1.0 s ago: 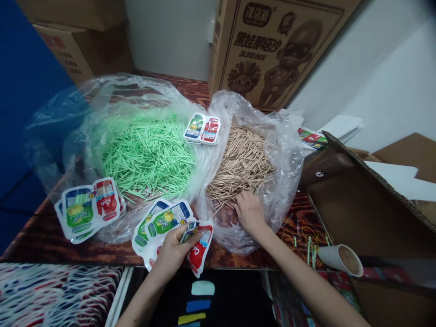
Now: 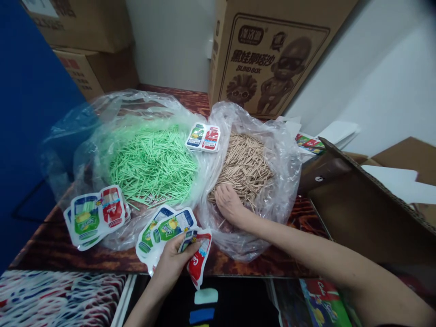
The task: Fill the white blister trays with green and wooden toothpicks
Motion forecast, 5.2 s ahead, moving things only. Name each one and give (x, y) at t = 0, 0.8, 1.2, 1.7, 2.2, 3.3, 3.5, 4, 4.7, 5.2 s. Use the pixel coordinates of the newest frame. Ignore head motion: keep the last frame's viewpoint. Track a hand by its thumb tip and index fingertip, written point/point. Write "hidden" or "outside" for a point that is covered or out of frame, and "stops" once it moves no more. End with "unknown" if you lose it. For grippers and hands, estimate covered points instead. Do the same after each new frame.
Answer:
green and red soda-print pouch: (196, 253) (198, 254) (201, 254) (198, 254) (198, 254) (193, 252) (195, 253) (194, 253) (196, 252) (188, 241)
bunch of wooden toothpicks: hidden (237, 184) (239, 176) (238, 177) (237, 180) (231, 206) (233, 208) (227, 209) (226, 216) (225, 217)
left hand: (201, 243)/(201, 245) (204, 245)/(205, 246) (208, 245)/(205, 248) (207, 246)/(205, 247) (207, 245)/(206, 245) (200, 243)/(199, 242) (203, 243)/(202, 244) (201, 245)/(201, 245) (204, 242)/(202, 243) (194, 235)/(193, 230)
right hand: (219, 199)/(218, 198) (233, 187)/(235, 190) (239, 179)/(241, 182) (234, 180)/(235, 181) (236, 175)/(234, 175) (231, 212)/(230, 215) (229, 209)/(229, 213) (220, 209)/(219, 211) (219, 214)/(215, 217) (218, 214)/(214, 217)

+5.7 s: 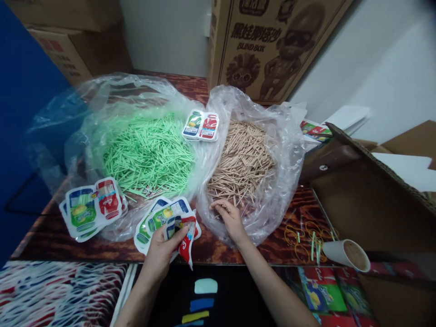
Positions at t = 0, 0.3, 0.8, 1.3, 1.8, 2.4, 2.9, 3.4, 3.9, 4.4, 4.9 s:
green and red soda-print pouch: (183, 233) (183, 232) (181, 236) (184, 238) (187, 238) (187, 239) (184, 239) (183, 240) (194, 229) (191, 230) (189, 227)
bunch of wooden toothpicks: (223, 207) (222, 207) (222, 207) (222, 207) (222, 206) (222, 207) (229, 196) (229, 192) (218, 190) (203, 193) (204, 193)
left hand: (189, 227)/(188, 222) (190, 227)/(189, 220) (187, 230)/(187, 223) (190, 231)/(189, 224) (192, 231)/(192, 224) (192, 233)/(192, 229) (190, 234)/(191, 229) (189, 233)/(189, 227) (198, 224)/(199, 217) (194, 225)/(194, 220) (189, 220)/(189, 217)
right hand: (215, 205)/(212, 207) (215, 205)/(212, 207) (215, 205)/(212, 207) (215, 205)/(211, 208) (215, 205)/(211, 207) (214, 206)/(211, 207) (224, 196)/(221, 194) (225, 190)/(224, 192) (218, 176)/(216, 179) (201, 178)/(200, 184) (197, 191)/(200, 194)

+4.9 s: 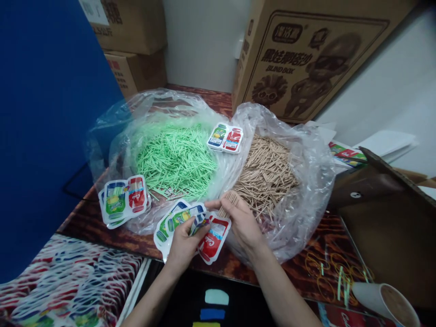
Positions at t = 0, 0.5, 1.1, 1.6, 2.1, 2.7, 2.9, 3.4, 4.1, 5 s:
green and red soda-print pouch: (207, 233) (207, 226) (167, 208) (183, 219) (193, 219) (193, 221) (187, 221) (159, 214) (116, 200) (117, 202)
bunch of wooden toothpicks: (228, 202) (217, 211) (166, 185) (184, 198) (201, 201) (201, 204) hidden hidden hidden hidden
single wooden toothpick: hidden hidden (205, 219) (215, 207) (205, 208) hidden hidden hidden hidden hidden
left hand: (209, 226)/(208, 223) (207, 221)/(207, 217) (167, 202)/(163, 196) (179, 214)/(178, 211) (189, 216)/(189, 218) (189, 216)/(192, 215) (187, 215)/(189, 216) (151, 211)/(151, 208) (110, 198)/(96, 189) (182, 226)/(179, 208)
right hand: (222, 198)/(223, 202) (223, 209)/(216, 209) (215, 215)/(210, 218) (223, 209)/(221, 212) (215, 207)/(214, 219) (205, 200)/(201, 206) (197, 211)/(193, 217) (205, 207)/(201, 202) (200, 200)/(196, 204) (193, 194)/(196, 192)

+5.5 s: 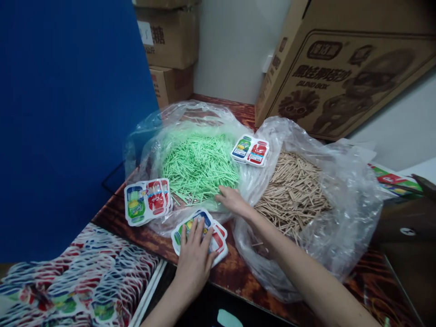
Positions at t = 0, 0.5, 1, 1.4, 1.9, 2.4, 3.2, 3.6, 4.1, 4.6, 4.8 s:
green and red soda-print pouch: (203, 240) (203, 240) (203, 240) (203, 240) (203, 240) (205, 251) (198, 244) (200, 244) (200, 244) (201, 248) (206, 249)
bunch of green toothpicks: hidden (227, 178) (239, 169) (239, 216) (230, 229) (231, 231) (224, 192) (223, 194) (230, 206) (231, 213) (232, 217)
left hand: (211, 248)/(213, 228) (210, 250)/(213, 229) (231, 228)/(230, 210) (216, 219)/(224, 211) (230, 235)/(237, 218) (200, 229)/(198, 220) (197, 226)/(192, 226) (194, 225)/(192, 230) (191, 225)/(192, 229) (190, 225)/(191, 229) (193, 227)/(194, 230)
right hand: (216, 197)/(216, 199) (222, 170)/(224, 172) (233, 164)/(234, 168) (233, 219)/(230, 221) (226, 232)/(220, 227) (226, 231)/(222, 233) (219, 193)/(215, 194) (218, 193)/(213, 193) (223, 206)/(216, 204) (224, 213)/(217, 213) (225, 215)/(217, 215)

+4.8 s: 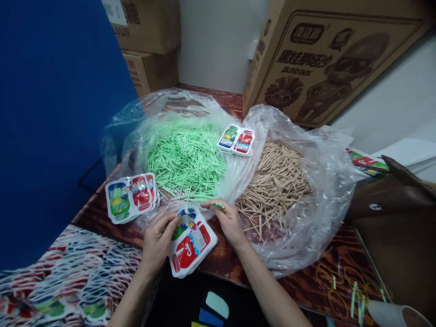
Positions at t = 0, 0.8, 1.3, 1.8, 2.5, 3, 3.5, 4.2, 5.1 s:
green and red soda-print pouch: (187, 240) (212, 246) (221, 243) (217, 250) (228, 247) (220, 241) (218, 243) (216, 245) (227, 244)
bunch of green toothpicks: (218, 206) (238, 197) (220, 216) hidden hidden hidden hidden hidden hidden
left hand: (179, 219)/(180, 222) (203, 223)/(206, 230) (208, 223)/(213, 224) (214, 252)/(214, 239) (233, 251)/(232, 245) (224, 240)/(219, 240) unknown
right hand: (211, 205)/(203, 206) (236, 191)/(232, 192) (225, 215)/(219, 202) (227, 234)/(216, 226) (239, 236)/(243, 254) (269, 218)/(269, 223) (259, 226)/(259, 229) (249, 195)/(247, 195) (271, 198)/(272, 204)

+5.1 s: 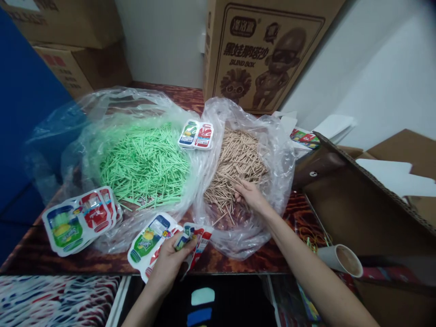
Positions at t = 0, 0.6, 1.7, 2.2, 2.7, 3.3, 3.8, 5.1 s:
green and red soda-print pouch: (192, 242) (198, 201) (165, 226) (164, 233) (165, 233) (167, 239) (173, 238) (181, 252)
bunch of wooden toothpicks: (236, 184) (228, 196) (212, 217) (214, 207) (217, 219) (215, 222) (216, 222) (218, 224)
left hand: (199, 240)/(198, 243) (203, 203)/(203, 200) (173, 224)/(170, 222) (172, 230)/(167, 225) (174, 233)/(169, 222) (174, 233)/(172, 226) (179, 235)/(176, 232) (185, 248)/(184, 253)
right hand: (234, 186)/(236, 191) (225, 197)/(227, 205) (224, 218)/(219, 220) (212, 211)/(210, 210) (210, 218)/(206, 221) (208, 220)/(203, 224) (208, 220)/(204, 224) (211, 223)/(207, 227)

